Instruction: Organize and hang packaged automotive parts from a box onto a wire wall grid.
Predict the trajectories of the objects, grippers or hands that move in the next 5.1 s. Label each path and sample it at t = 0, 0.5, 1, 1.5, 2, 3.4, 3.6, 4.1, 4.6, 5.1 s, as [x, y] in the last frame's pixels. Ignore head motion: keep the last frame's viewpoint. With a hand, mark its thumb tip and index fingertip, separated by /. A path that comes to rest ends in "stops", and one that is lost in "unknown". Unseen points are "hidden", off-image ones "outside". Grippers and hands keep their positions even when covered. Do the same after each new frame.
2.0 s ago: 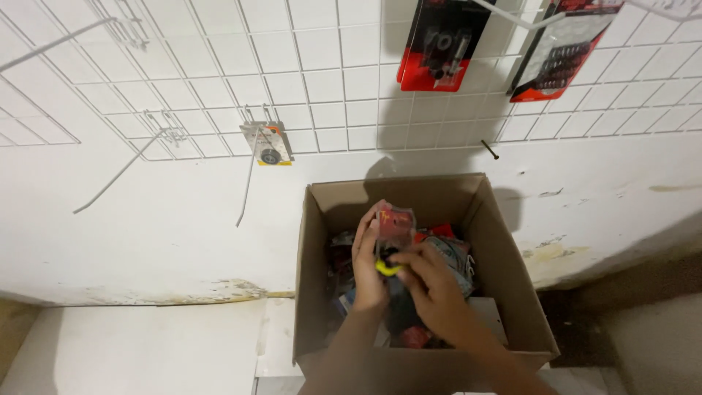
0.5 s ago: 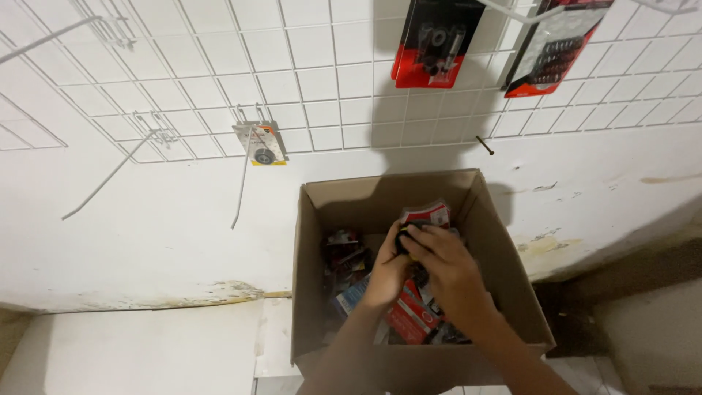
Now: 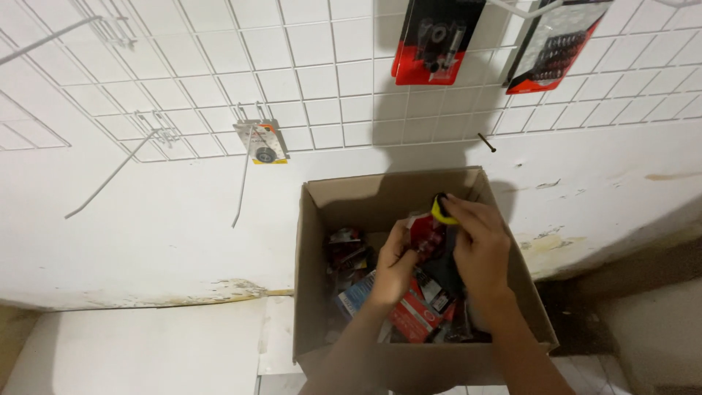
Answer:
red and clear blister pack of small parts: [424, 237] [432, 220] [420, 220] [417, 231] [421, 225] [405, 218] stops
dark cloth with yellow edge: [443, 236] [418, 236] [416, 238] [435, 245] [415, 245] [411, 265] [433, 260] [420, 259] [413, 269] [400, 262]
left hand: [418, 253]/[418, 212] [413, 254]/[412, 215] [376, 216]/[403, 203] [392, 216]/[388, 209] [391, 223]/[412, 213] [368, 215]/[388, 216] [376, 216]/[393, 211] [374, 214]/[389, 209] [373, 220]/[392, 217] [368, 220]/[396, 198]
right hand: [465, 219]/[444, 203] [438, 245]/[419, 232] [431, 246]/[413, 231] [453, 228]/[427, 228] [416, 268]/[406, 259] [426, 281]/[409, 260] [449, 246]/[435, 226] [431, 277]/[416, 251] [423, 286]/[415, 258] [411, 268]/[400, 247]

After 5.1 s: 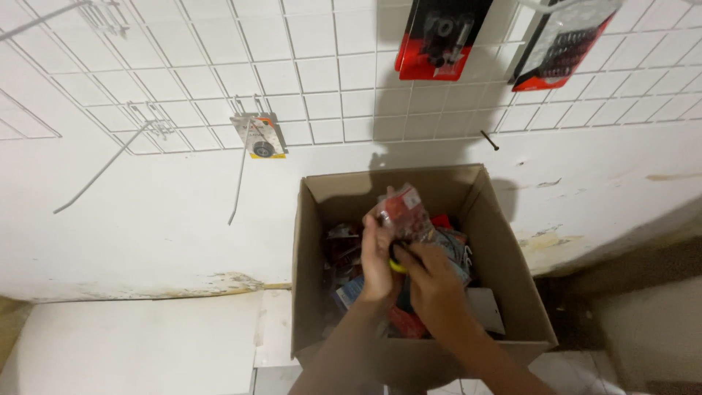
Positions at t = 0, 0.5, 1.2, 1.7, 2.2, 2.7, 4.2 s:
red and clear blister pack of small parts: [404, 217] [406, 222] [406, 227] [409, 234] [413, 244] [417, 244] [407, 232]
dark cloth with yellow edge: [399, 263] [403, 266] [434, 270] [434, 271] [431, 243] [419, 223] [437, 269]
left hand: [367, 220]/[395, 198] [381, 220]/[386, 215] [395, 219]/[402, 215] [386, 209]/[388, 206] [400, 218]/[407, 211] [408, 228]/[411, 219] [383, 215]/[396, 233]
right hand: [410, 270]/[399, 248] [406, 282]/[393, 257] [457, 251]/[440, 234] [457, 255]/[435, 238] [446, 233]/[429, 231] [437, 228]/[418, 211] [442, 240]/[444, 234]

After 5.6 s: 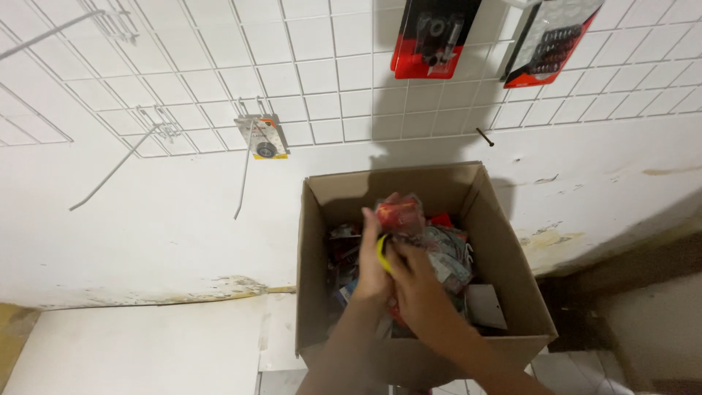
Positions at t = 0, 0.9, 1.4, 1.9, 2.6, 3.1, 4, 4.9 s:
red and clear blister pack of small parts: [400, 221] [400, 234] [399, 244] [401, 242] [408, 244] [418, 246] [408, 242] [404, 233]
dark cloth with yellow edge: [387, 255] [395, 227] [408, 240] [409, 259] [426, 260] [443, 260] [433, 261] [422, 259]
left hand: [363, 213]/[400, 196] [379, 200]/[410, 203] [382, 216]/[410, 211] [389, 210]/[418, 204] [398, 221]/[422, 210] [402, 219]/[428, 218] [384, 211]/[412, 213] [381, 213]/[413, 202]
right hand: [393, 282]/[382, 248] [410, 237]/[395, 225] [414, 232]/[398, 207] [423, 240]/[405, 220] [443, 247]/[422, 225] [454, 244]/[436, 224] [451, 232]/[427, 215] [440, 235]/[433, 200]

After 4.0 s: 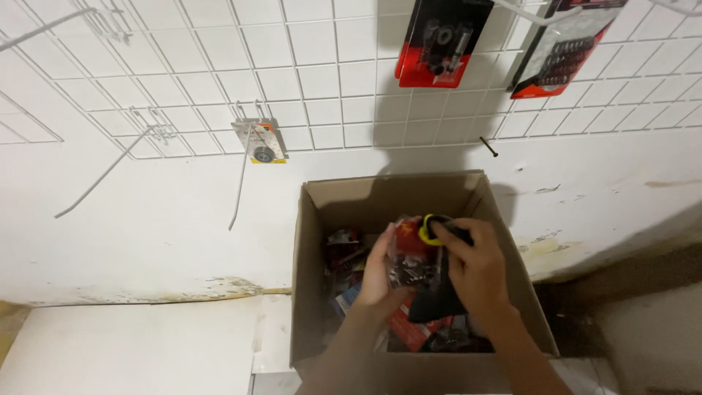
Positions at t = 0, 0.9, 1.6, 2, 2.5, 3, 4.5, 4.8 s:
red and clear blister pack of small parts: [412, 255] [409, 246] [411, 246] [410, 243] [409, 236] [407, 242] [405, 238] [410, 249]
dark cloth with yellow edge: [438, 273] [426, 271] [435, 235] [425, 231] [398, 260] [397, 278] [416, 266] [430, 262]
left hand: [388, 223]/[416, 224] [385, 224]/[418, 213] [388, 220]/[398, 215] [382, 220]/[399, 216] [389, 225]/[409, 213] [388, 228]/[407, 217] [375, 215]/[401, 210] [395, 218]/[417, 212]
right hand: [456, 244]/[432, 226] [445, 246]/[437, 211] [446, 238]/[437, 209] [438, 234]/[424, 210] [419, 275]/[402, 258] [416, 292]/[397, 278] [433, 274]/[415, 261] [444, 240]/[431, 219]

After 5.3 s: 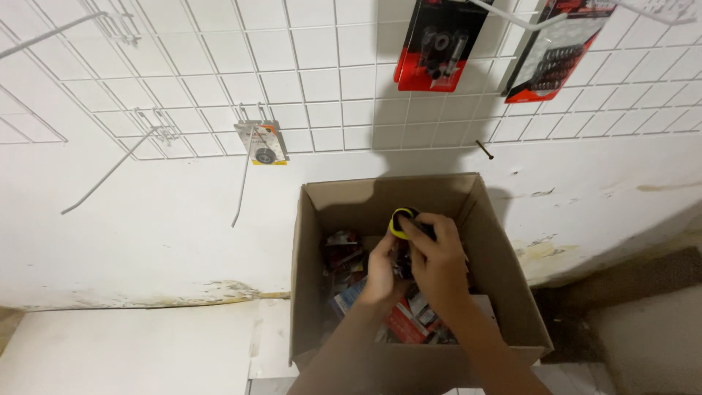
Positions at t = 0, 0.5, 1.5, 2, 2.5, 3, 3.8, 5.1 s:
red and clear blister pack of small parts: [404, 251] [408, 247] [419, 254] [417, 245] [414, 242] [426, 240] [434, 242] [426, 242]
dark cloth with yellow edge: [407, 225] [408, 234] [433, 247] [439, 269] [426, 284] [422, 274] [451, 275] [429, 289]
left hand: [389, 228]/[407, 221] [394, 220]/[412, 208] [405, 224]/[421, 220] [403, 197]/[409, 201] [406, 212]/[422, 219] [409, 210]/[426, 220] [422, 208]/[438, 216] [435, 215]/[434, 205]
right hand: [419, 237]/[398, 218] [423, 247]/[404, 230] [441, 226]/[427, 207] [438, 223]/[427, 205] [423, 253]/[413, 244] [431, 279]/[417, 270] [471, 237]/[460, 224] [447, 246]/[448, 233]

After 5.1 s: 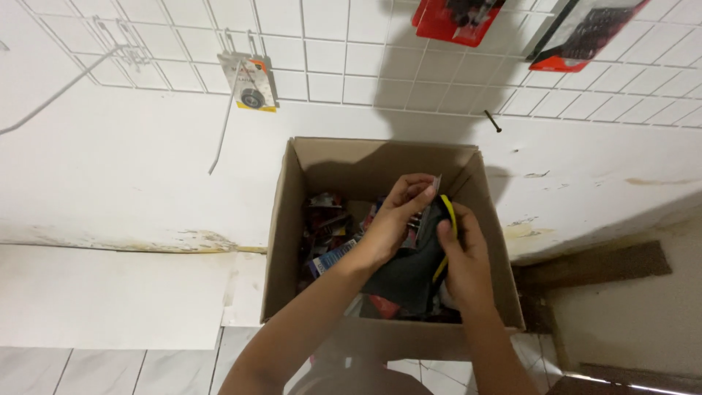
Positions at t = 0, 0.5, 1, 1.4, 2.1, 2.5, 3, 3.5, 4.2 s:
red and clear blister pack of small parts: [420, 214] [434, 200] [431, 188] [422, 207] [428, 206] [432, 209] [425, 210] [427, 200] [411, 186]
dark cloth with yellow edge: [417, 263] [428, 266] [420, 211] [437, 205] [442, 217] [443, 219] [432, 208] [449, 219] [436, 218]
left hand: [435, 186]/[433, 175] [424, 175]/[431, 174] [408, 163]/[429, 171] [405, 151]/[419, 161] [407, 173]/[425, 179] [419, 171]/[427, 172] [423, 156]/[431, 167] [403, 169]/[426, 183] [375, 147]/[419, 156]
right hand: [443, 220]/[445, 206] [455, 231]/[463, 207] [435, 228]/[419, 208] [451, 206]/[439, 189] [460, 205]/[456, 176] [462, 206]/[452, 177] [447, 211]/[437, 186] [464, 191]/[455, 174] [444, 242]/[430, 226]

